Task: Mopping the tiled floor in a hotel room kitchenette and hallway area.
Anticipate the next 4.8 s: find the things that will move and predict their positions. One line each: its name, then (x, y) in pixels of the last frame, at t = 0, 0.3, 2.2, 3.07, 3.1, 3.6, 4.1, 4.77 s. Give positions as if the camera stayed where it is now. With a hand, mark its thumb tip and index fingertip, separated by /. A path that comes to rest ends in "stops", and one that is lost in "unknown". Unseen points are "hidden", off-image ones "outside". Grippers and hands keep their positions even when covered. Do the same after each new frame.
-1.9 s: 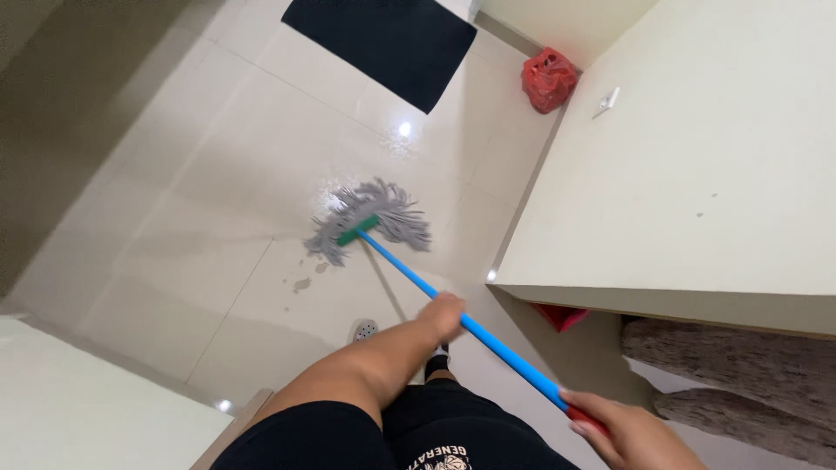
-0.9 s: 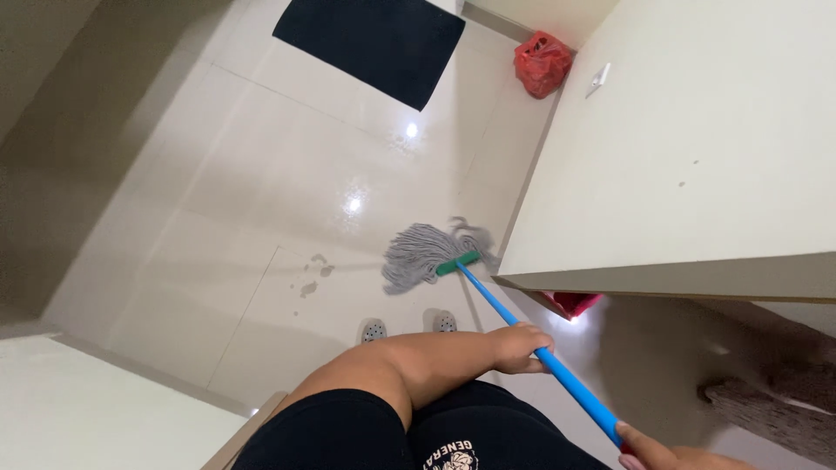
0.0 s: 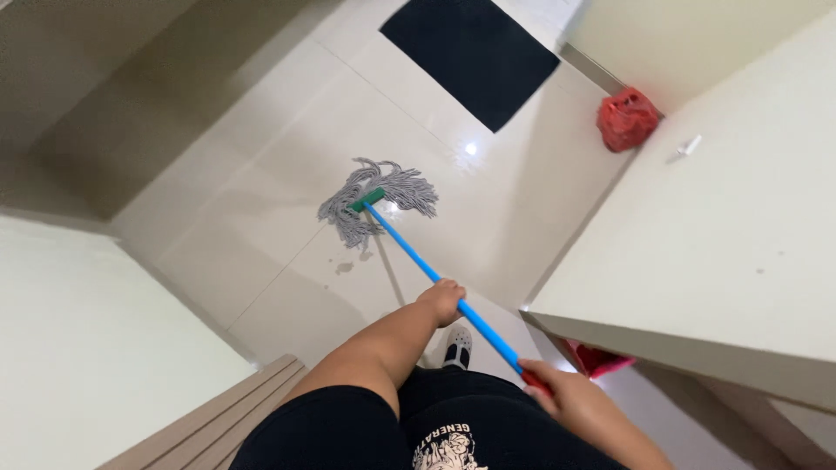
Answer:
string mop with blue handle: (418, 260) (388, 282) (390, 249) (464, 234) (469, 235) (343, 221) (232, 236) (279, 219)
left hand: (461, 316)/(461, 301) (446, 321)/(442, 309) (448, 287)/(446, 287) (525, 280)/(515, 268) (528, 281)/(520, 270) (407, 253)/(403, 243) (302, 254)/(294, 238) (359, 237)/(326, 216)
right hand: (528, 389)/(522, 364) (524, 378)/(511, 354) (521, 354)/(502, 314) unknown

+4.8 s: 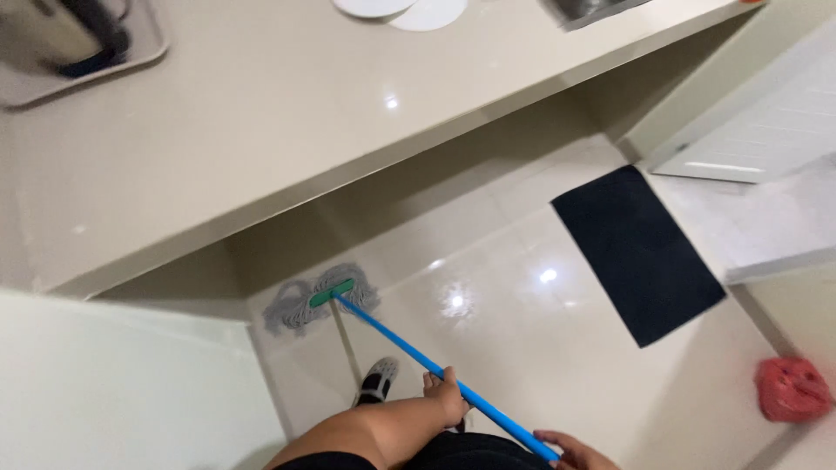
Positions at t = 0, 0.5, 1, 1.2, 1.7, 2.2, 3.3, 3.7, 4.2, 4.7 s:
string mop with blue handle: (408, 349) (538, 308) (482, 328) (434, 336) (423, 395) (591, 424) (423, 297) (395, 268) (520, 319) (500, 294)
left hand: (474, 399)/(447, 360) (567, 403)/(564, 367) (518, 407)/(509, 379) (476, 403)/(467, 374) (480, 444)/(474, 426) outside (475, 338)/(467, 325) (440, 311)/(436, 296) (558, 399)/(556, 386) (528, 373)/(520, 356)

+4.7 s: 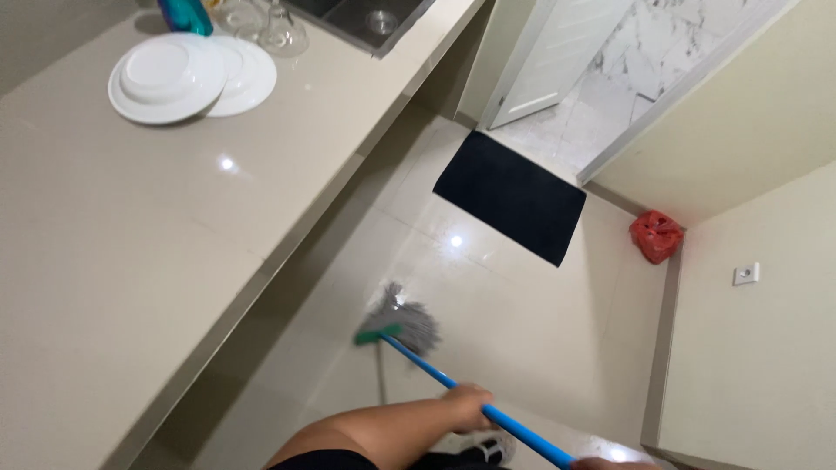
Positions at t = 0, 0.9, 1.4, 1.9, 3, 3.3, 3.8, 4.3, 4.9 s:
string mop with blue handle: (434, 372) (411, 412) (552, 396) (476, 373) outside (128, 438) (269, 416) (446, 379) (296, 432)
left hand: (499, 431)/(485, 416) (489, 435)/(476, 419) (644, 460)/(621, 441) (548, 415)/(536, 403) outside outside (373, 417)/(356, 378) (515, 429)/(503, 416) (379, 422)/(370, 417)

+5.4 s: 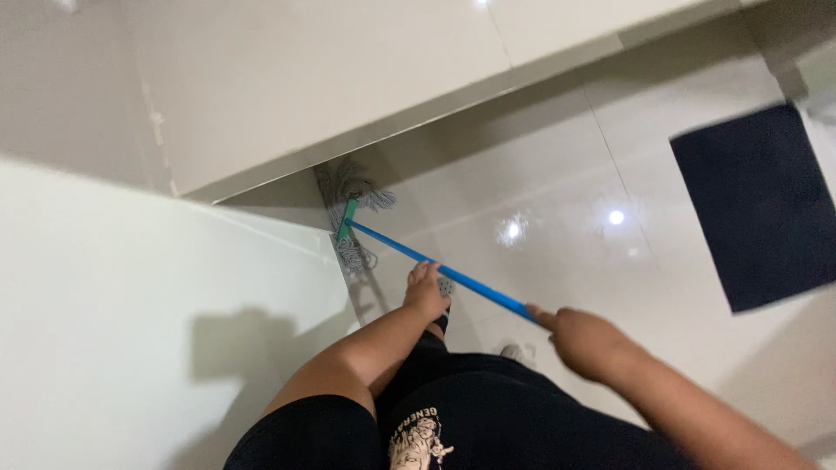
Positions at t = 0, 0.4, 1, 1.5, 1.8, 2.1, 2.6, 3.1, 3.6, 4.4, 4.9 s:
string mop with blue handle: (415, 255) (437, 263) (541, 331) (671, 424) (654, 375) (574, 328) (630, 404) (636, 444) (513, 317) outside (592, 363)
left hand: (448, 301)/(436, 262) (458, 323)/(449, 276) (574, 423)/(597, 398) outside (609, 431)/(618, 422) (543, 391)/(553, 381) (602, 465)/(602, 451) outside (499, 370)/(498, 358) outside (564, 419)/(561, 403)
right hand: (551, 338)/(529, 306) (585, 359)/(563, 331) outside outside outside outside outside outside outside/(590, 467) outside outside

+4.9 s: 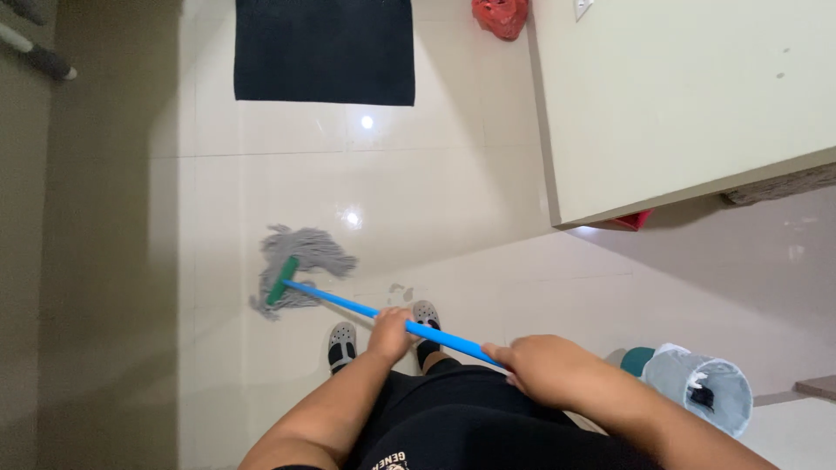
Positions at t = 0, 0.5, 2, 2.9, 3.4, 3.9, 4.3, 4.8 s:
string mop with blue handle: (358, 308) (389, 237) (369, 279) (343, 282) (277, 254) (416, 161) (473, 186) (391, 180)
left hand: (426, 332)/(412, 328) (450, 274)/(436, 269) (446, 304)/(427, 299) (419, 301)/(406, 295) (357, 265)/(336, 256) (460, 209)/(451, 194) (519, 247)/(506, 231) (437, 225)/(424, 213)
right hand: (510, 379)/(486, 351) (524, 341)/(511, 311) (544, 367)/(512, 335) (492, 341)/(481, 309) (390, 301)/(379, 280) (514, 284)/(512, 253) (597, 284)/(606, 288) (563, 234)/(535, 206)

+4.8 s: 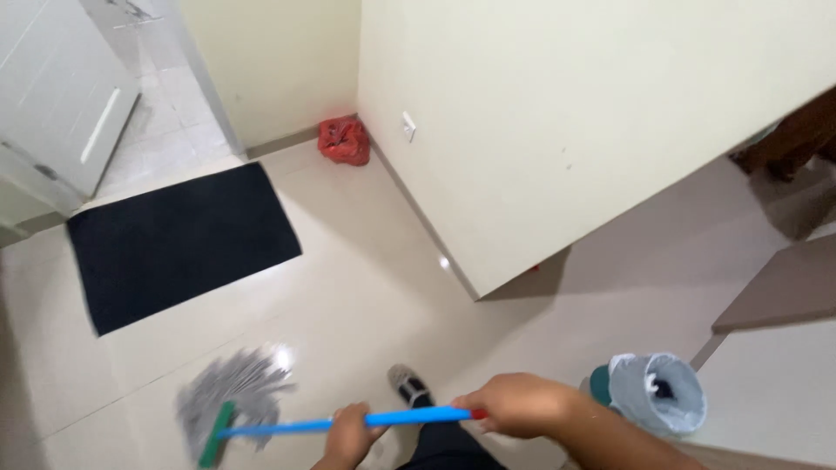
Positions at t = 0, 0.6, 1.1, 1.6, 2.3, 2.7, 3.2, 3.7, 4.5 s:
string mop with blue handle: (313, 426) (441, 331) (487, 295) (390, 335) (248, 419) (348, 390) outside outside (304, 414)
left hand: (384, 426)/(367, 419) (500, 366)/(487, 353) (546, 334)/(540, 319) (448, 361)/(435, 344) (333, 420)/(323, 409) (418, 406)/(409, 392) outside outside (382, 412)/(377, 405)
right hand: (483, 433)/(449, 410) (605, 423)/(586, 387) (658, 383)/(656, 361) (547, 393)/(539, 370) (410, 445)/(399, 419) outside/(473, 433) outside outside (427, 464)/(431, 428)

